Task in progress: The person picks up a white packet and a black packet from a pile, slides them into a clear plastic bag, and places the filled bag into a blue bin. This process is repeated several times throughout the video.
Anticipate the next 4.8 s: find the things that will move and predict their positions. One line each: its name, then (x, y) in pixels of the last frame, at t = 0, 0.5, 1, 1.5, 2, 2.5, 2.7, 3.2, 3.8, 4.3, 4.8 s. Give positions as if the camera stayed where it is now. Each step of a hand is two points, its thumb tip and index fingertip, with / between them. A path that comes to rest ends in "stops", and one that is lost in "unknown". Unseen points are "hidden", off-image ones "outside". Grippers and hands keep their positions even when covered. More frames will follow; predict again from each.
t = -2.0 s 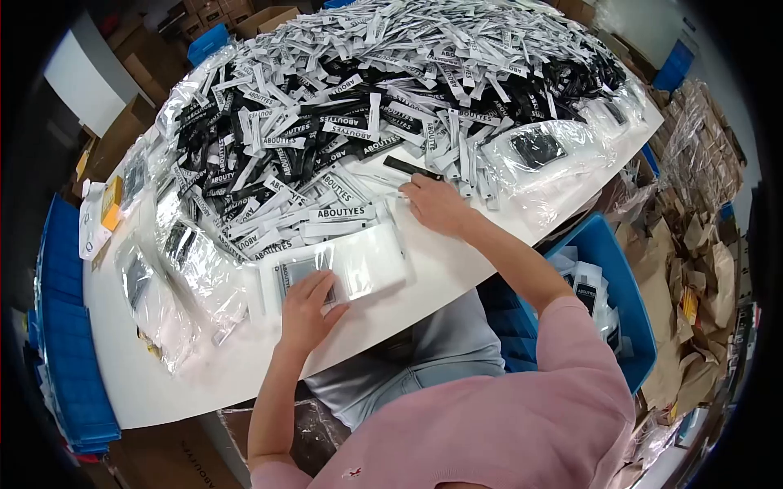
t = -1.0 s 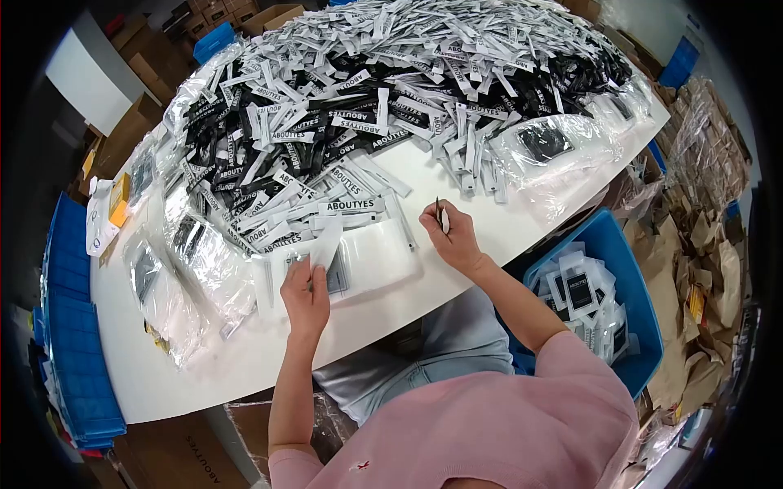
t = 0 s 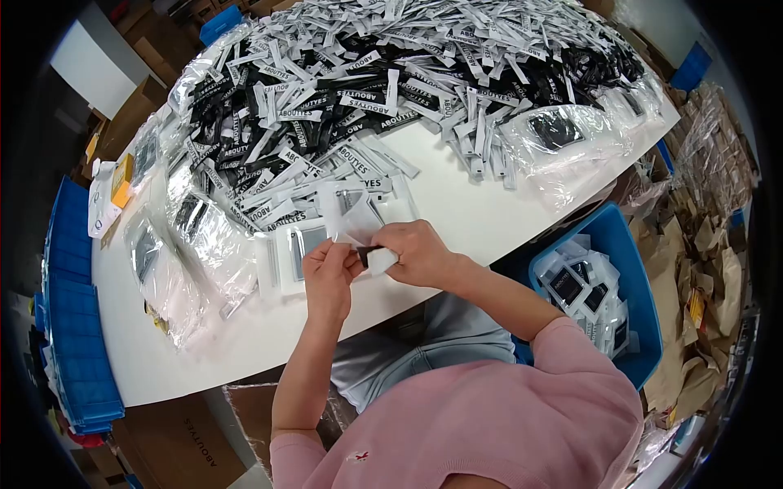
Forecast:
clear plastic bag with printed panel: (351, 214) (377, 217) (277, 157) (320, 183) (311, 213) (333, 262) (345, 269) (348, 285) (348, 294) (391, 298) (606, 280)
black and white packet pair: (377, 258) (357, 277) (353, 206) (338, 235) (314, 220) (321, 272) (336, 279) (340, 295) (343, 304) (390, 303) hidden
left hand: (344, 244)/(358, 239) (350, 241)/(347, 225) (308, 213)/(313, 174) (328, 235)/(312, 190) (362, 248)/(355, 196) (318, 252)/(334, 222) (338, 267)/(351, 237) (345, 272)/(352, 246) (340, 244)/(340, 256) (364, 266)/(362, 264) (371, 278)/(364, 245)
right hand: (382, 266)/(378, 252) (375, 277)/(368, 257) (346, 228)/(356, 194) (340, 240)/(338, 221) (367, 229)/(362, 232) (370, 247)/(363, 241) (361, 250)/(353, 242) (360, 257)/(362, 256) (358, 256)/(370, 249) (400, 263)/(402, 259) (469, 186)/(466, 179)

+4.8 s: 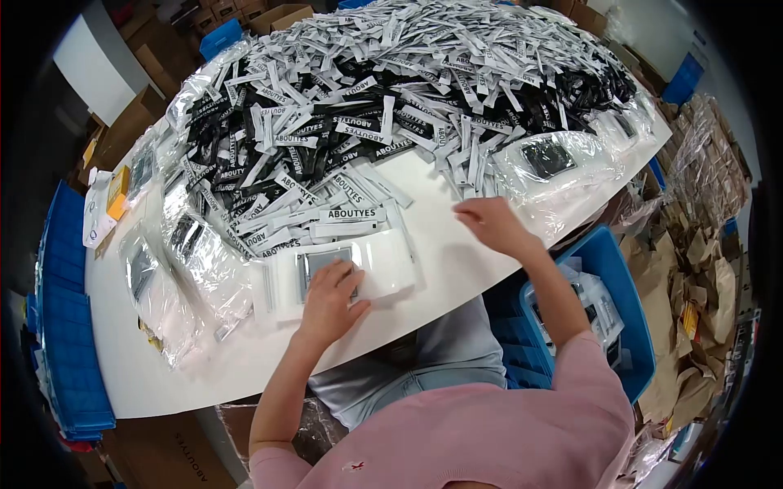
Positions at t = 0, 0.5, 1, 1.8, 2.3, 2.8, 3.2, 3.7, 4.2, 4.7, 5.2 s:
clear plastic bag with printed panel: (345, 271) (345, 271) (345, 271) (329, 263) (320, 238) (324, 232) (317, 200) (307, 215) (304, 232) (340, 282) (331, 309)
black and white packet pair: hidden (381, 153) (403, 151) (382, 239) (355, 264) (357, 242) (332, 229) (330, 259) (299, 245) (325, 288) (321, 329)
left hand: (365, 306)/(358, 275) (360, 304)/(352, 276) (355, 305)/(340, 280) (371, 297)/(369, 273) (351, 273)/(357, 261) (313, 250)/(314, 212) (325, 249)/(334, 215) (322, 258)/(311, 215) (355, 277)/(347, 221) (319, 273)/(336, 224) (333, 292)/(331, 282)
right hand: (461, 217)/(459, 210) (378, 154)/(382, 154) (386, 151)/(387, 157) (369, 262)/(376, 261) (356, 276)/(358, 258) (359, 248)/(363, 231) (342, 241)/(347, 229) (340, 265)/(330, 252) (357, 248)/(353, 245) (355, 277)/(345, 269) (366, 271)/(361, 275)

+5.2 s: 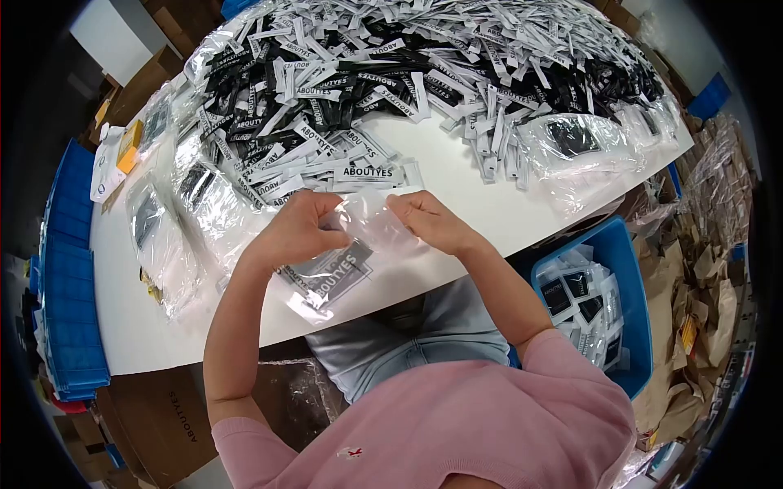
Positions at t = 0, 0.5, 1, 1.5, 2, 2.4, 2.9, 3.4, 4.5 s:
clear plastic bag with printed panel: (343, 257) (351, 262) (407, 285) (605, 291) stops
black and white packet pair: (330, 276) (344, 285) (407, 293) (603, 304) hidden hidden hidden hidden hidden
clear plastic bag with printed panel: (350, 226) (350, 226) (350, 226) (350, 226) (350, 226) (350, 226) (350, 226) (351, 226) (359, 193)
black and white packet pair: hidden hidden hidden hidden hidden (382, 74) (405, 118) (428, 121) (379, 230)
left hand: (346, 242)/(344, 231) (350, 225)/(351, 243) (391, 263)/(391, 254) (371, 260)/(374, 219) (363, 262)/(353, 230) (363, 262)/(353, 229) (364, 264)/(355, 229) (341, 243)/(343, 228) (375, 235)/(378, 222)
right hand: (383, 222)/(376, 226) (387, 245)/(393, 246) (427, 263)/(428, 257) (457, 197)/(463, 192) (384, 85)/(381, 80) (369, 71)/(377, 90) (399, 129)/(401, 121) (413, 131)/(412, 134) (375, 247)/(375, 229)

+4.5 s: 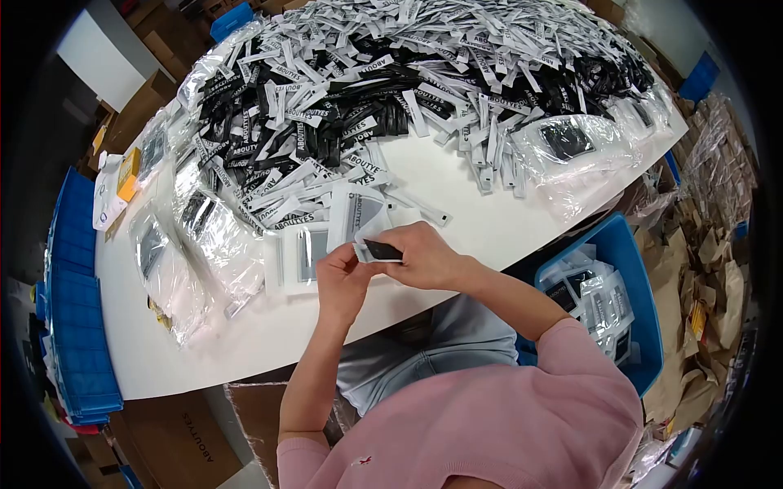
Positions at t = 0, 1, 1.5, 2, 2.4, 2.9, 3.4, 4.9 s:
clear plastic bag with printed panel: (357, 216) (395, 204) (375, 193) (332, 186) (330, 197) (334, 220) (338, 277) hidden
black and white packet pair: (379, 252) (387, 249) (366, 267) (358, 238) (349, 221) (326, 229) (325, 290) hidden
left hand: (376, 257)/(378, 244) (365, 254)/(375, 237) (353, 236)/(354, 218) (326, 227)/(327, 178) (359, 250)/(359, 207) (363, 271)/(359, 209) (337, 271)/(348, 247) (361, 283)/(355, 259)
right hand: (377, 269)/(376, 251) (387, 261)/(386, 245) (378, 280)/(374, 258) (355, 248)/(360, 220) (359, 245)/(355, 238) (376, 250)/(368, 242) (369, 266)/(360, 259) (567, 217)/(569, 209)

